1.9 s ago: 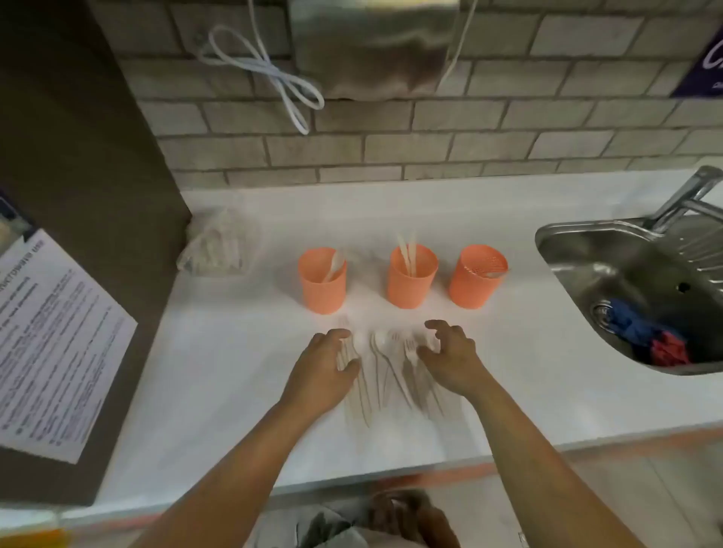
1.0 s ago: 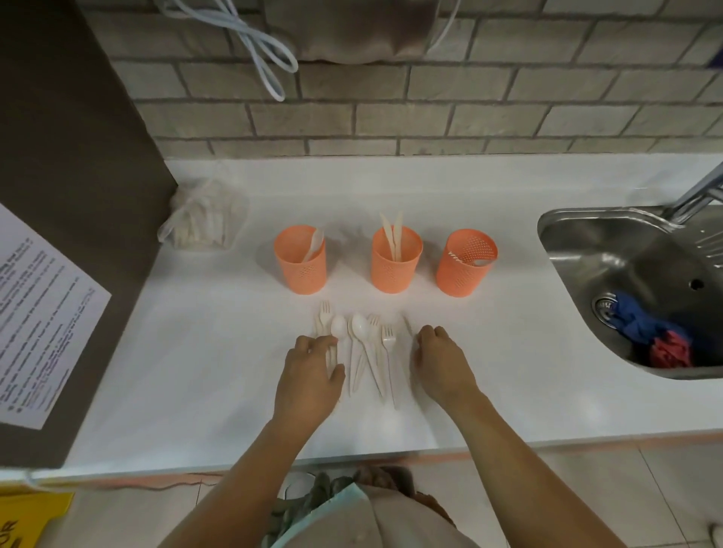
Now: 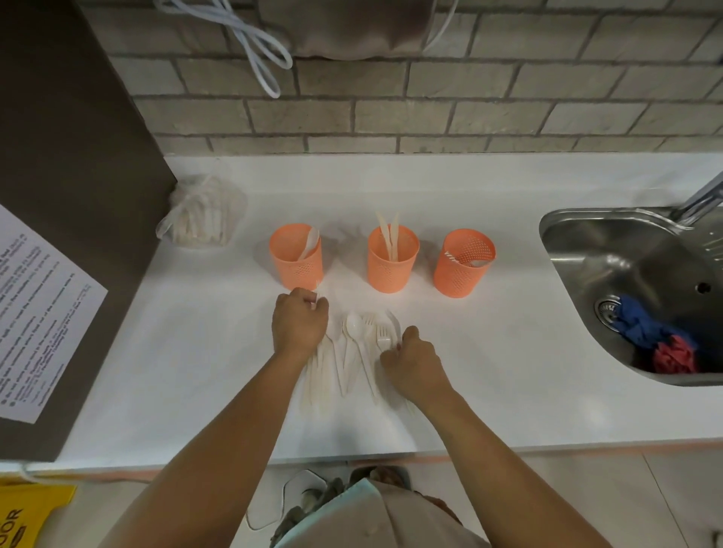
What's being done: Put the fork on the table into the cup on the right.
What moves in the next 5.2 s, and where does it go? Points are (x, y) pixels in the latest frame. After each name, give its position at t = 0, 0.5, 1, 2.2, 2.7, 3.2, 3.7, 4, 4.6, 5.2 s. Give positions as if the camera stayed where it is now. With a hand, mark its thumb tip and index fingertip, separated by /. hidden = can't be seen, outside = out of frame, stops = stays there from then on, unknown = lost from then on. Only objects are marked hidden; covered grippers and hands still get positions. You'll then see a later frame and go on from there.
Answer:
bunch of white plastic forks: (316, 322) (311, 309) (343, 355) (345, 356) (317, 354) (305, 350) (303, 332) (320, 303) (425, 252) (461, 202)
white plastic fork: (365, 345) (365, 345) (365, 345) (365, 345) (365, 345) (371, 340) (370, 290) (393, 270) (467, 241) (513, 199)
left hand: (321, 301)/(317, 301) (315, 301)/(316, 304) (337, 328)/(339, 319) (342, 328)/(345, 324) (313, 325)/(316, 324) (305, 320)/(303, 318) (305, 309)/(307, 304) (323, 284)/(324, 278) (435, 234)/(435, 230) (479, 180)/(471, 162)
right hand: (392, 349)/(402, 348) (386, 355)/(394, 364) (391, 338)/(402, 359) (347, 338)/(349, 313) (391, 320)/(388, 311) (378, 315)/(381, 325) (380, 285)/(382, 280) (421, 241)/(422, 219) (485, 220)/(491, 207) (535, 177)/(528, 167)

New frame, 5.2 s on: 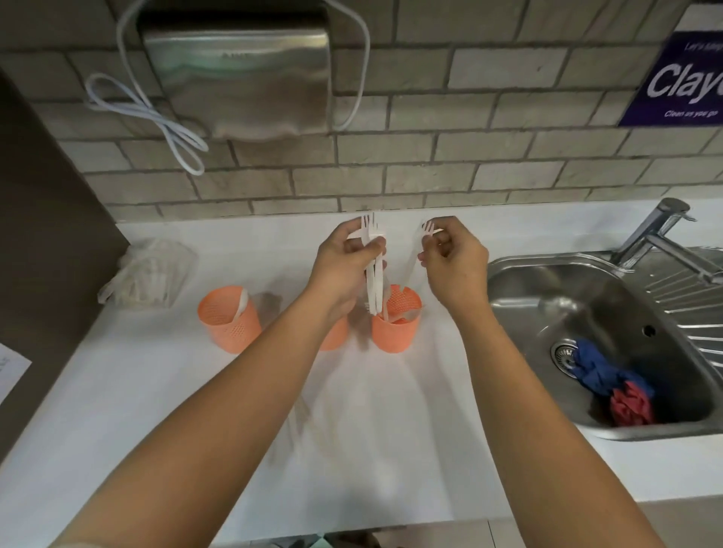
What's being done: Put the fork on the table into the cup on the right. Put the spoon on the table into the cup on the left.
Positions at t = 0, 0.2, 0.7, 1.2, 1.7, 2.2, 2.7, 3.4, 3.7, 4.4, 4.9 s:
bunch of white plastic forks: (374, 263) (389, 275) (390, 291) (388, 300) stops
white plastic fork: (412, 262) (406, 288) (418, 287) (400, 307) hidden hidden hidden hidden hidden hidden hidden
bunch of white plastic spoons: (291, 424) (291, 424) (291, 424) (291, 424) (291, 424) (291, 424) (277, 405) (271, 401) (275, 396) (229, 410) (212, 292)
left hand: (382, 244)/(374, 228) (405, 249)/(397, 239) (393, 269)/(392, 262) (348, 255)/(347, 244) (253, 413)/(246, 394) (238, 435)/(234, 417) (268, 429)/(255, 438) (209, 414)/(221, 422) (203, 413)/(219, 421) (222, 394)/(237, 410) (199, 292)/(201, 287)
right hand: (434, 240)/(425, 231) (414, 263)/(411, 243) (436, 263)/(429, 263) (422, 278)/(410, 258) (330, 400)/(333, 379) (306, 421)/(313, 416) (295, 418)/(301, 420) (258, 420)/(279, 395) (269, 412)/(280, 394) (228, 372)/(233, 373) (212, 274)/(197, 260)

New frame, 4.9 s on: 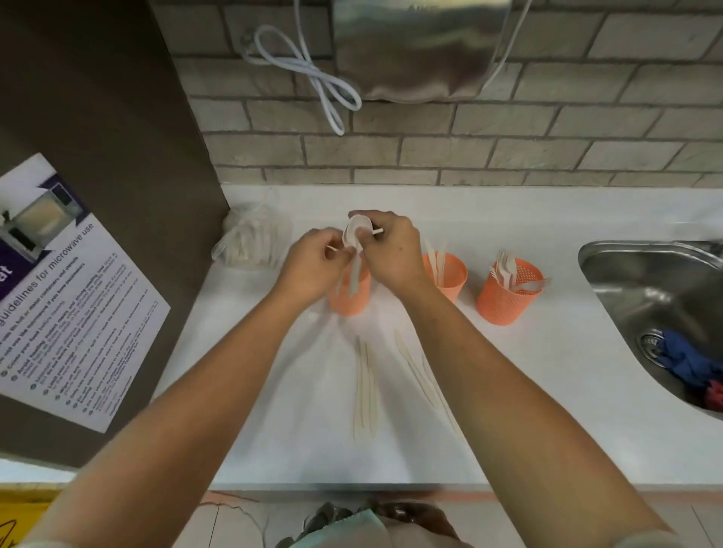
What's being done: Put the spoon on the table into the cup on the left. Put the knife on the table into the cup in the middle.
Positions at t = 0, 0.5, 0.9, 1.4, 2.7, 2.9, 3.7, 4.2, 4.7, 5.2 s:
bunch of white plastic spoons: (356, 251) (350, 247) (349, 264) stops
bunch of cream plastic knives: (365, 388) (365, 388) (365, 388) (367, 380) (350, 363) (363, 354) (436, 330) (433, 315) (405, 281) (415, 275)
pair of cream plastic knives: (425, 382) (425, 382) (425, 382) (418, 369) (403, 366) (410, 378) (445, 347) (453, 312) (456, 240) (447, 252)
left hand: (351, 249)/(349, 245) (340, 237)/(342, 225) (340, 242)/(337, 218) (390, 385)/(354, 379) (354, 383)/(354, 379) (370, 367)/(375, 373) (444, 339)/(449, 342) (435, 319)/(441, 328) (396, 290)/(412, 293) (414, 282)/(429, 284)
right hand: (366, 232)/(350, 218) (368, 227)/(352, 221) (391, 238)/(378, 217) (422, 385)/(449, 379) (413, 393)/(416, 392) (414, 386)/(416, 386) (452, 342)/(448, 333) (462, 295)/(461, 294) (465, 225)/(464, 226) (437, 244)/(431, 247)

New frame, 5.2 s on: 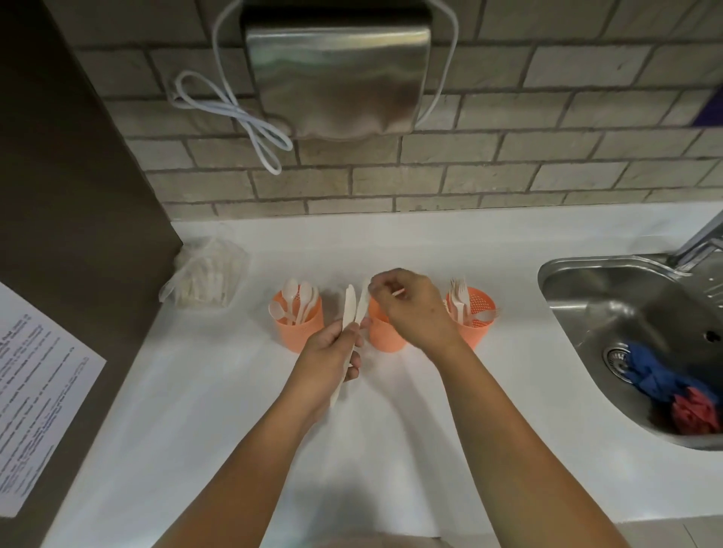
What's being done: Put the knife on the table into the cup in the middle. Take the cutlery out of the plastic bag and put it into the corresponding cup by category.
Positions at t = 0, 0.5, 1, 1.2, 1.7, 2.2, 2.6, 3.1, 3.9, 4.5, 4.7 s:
bunch of cream plastic knives: (350, 320) (339, 323) (360, 315) (339, 313) (360, 317) (372, 326) (397, 289) (394, 295) stops
clear plastic bag of cutlery: (204, 275) (204, 275) (204, 275) (204, 275) (204, 275) (204, 275) (204, 275) (204, 275) (211, 271) (212, 337) (221, 384)
left hand: (355, 324)/(371, 325) (343, 315)/(362, 309) (363, 319)/(377, 329) (344, 316)/(364, 308) (367, 328)/(374, 312) (375, 328)/(368, 304) (349, 320)/(342, 301) (221, 273)/(216, 260) (231, 275)/(206, 250) (226, 366)/(205, 333) (240, 414)/(211, 377)
right hand: (374, 285)/(369, 287) (426, 252)/(419, 249) (382, 283)/(373, 283) (426, 241)/(416, 235) (396, 276)/(391, 265) (380, 279)/(375, 280) (411, 246)/(406, 241) (356, 323)/(345, 318) (323, 391)/(322, 403) (329, 408)/(322, 414) (331, 422)/(327, 430)

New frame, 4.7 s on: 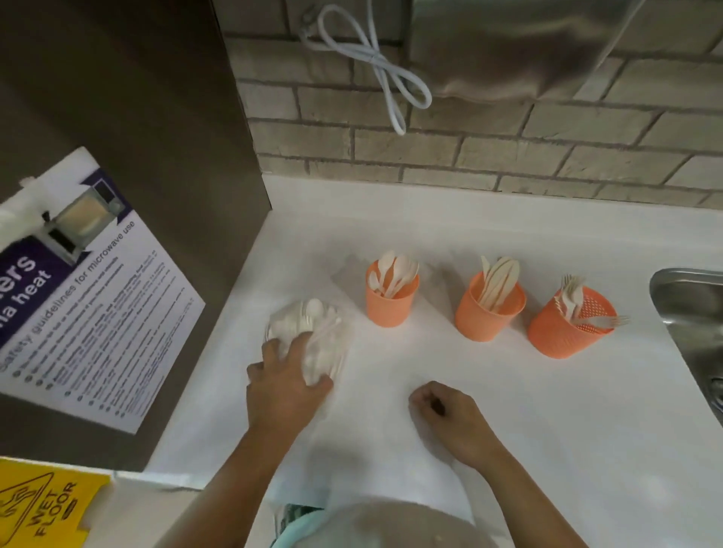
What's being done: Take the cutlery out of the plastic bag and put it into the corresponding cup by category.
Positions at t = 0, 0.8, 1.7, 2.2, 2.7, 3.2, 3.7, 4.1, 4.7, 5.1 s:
clear plastic bag of cutlery: (307, 343) (479, 428) (481, 440) (489, 434) (478, 430) (486, 431) (499, 432) (493, 441) stops
left hand: (328, 377)/(301, 336) (468, 423)/(453, 379) (461, 390)/(472, 371) (446, 330)/(455, 344) (436, 325)/(441, 338) (529, 442)/(505, 430) (545, 519)/(549, 492) (470, 382)/(470, 334) (463, 354)/(471, 359) (471, 352)/(446, 372)
right hand: (420, 403)/(415, 410) (497, 420)/(508, 399) (510, 428)/(511, 407) (546, 414)/(558, 456) (545, 467)/(539, 422) (553, 412)/(542, 396) (571, 390)/(568, 385) (527, 393)/(516, 354) (519, 373)/(517, 376) (512, 367)/(505, 381)

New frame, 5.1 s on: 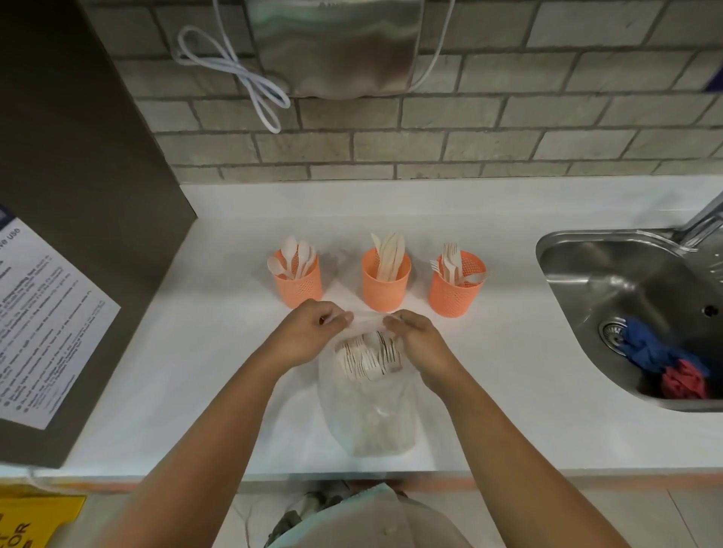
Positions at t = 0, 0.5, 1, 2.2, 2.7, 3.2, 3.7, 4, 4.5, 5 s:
clear plastic bag of cutlery: (368, 386) (367, 389) (369, 386) (370, 388) (367, 384) (355, 378) (342, 380) (332, 381) (326, 366) (333, 371)
left hand: (350, 313)/(333, 335) (347, 338)/(319, 307) (321, 366)/(310, 354) (363, 381)/(364, 388) (322, 366)/(319, 377) (307, 382)/(309, 386) (297, 345)/(305, 355) (304, 330)/(299, 329) (270, 346)/(268, 340) (285, 335)/(291, 344)
right hand: (387, 322)/(381, 334) (393, 323)/(401, 306) (420, 389)/(428, 398) (416, 384)/(409, 389) (418, 378)/(420, 380) (393, 397)/(382, 383) (350, 327)/(352, 332) (360, 316)/(358, 320) (379, 312)/(374, 326) (386, 329)/(375, 340)

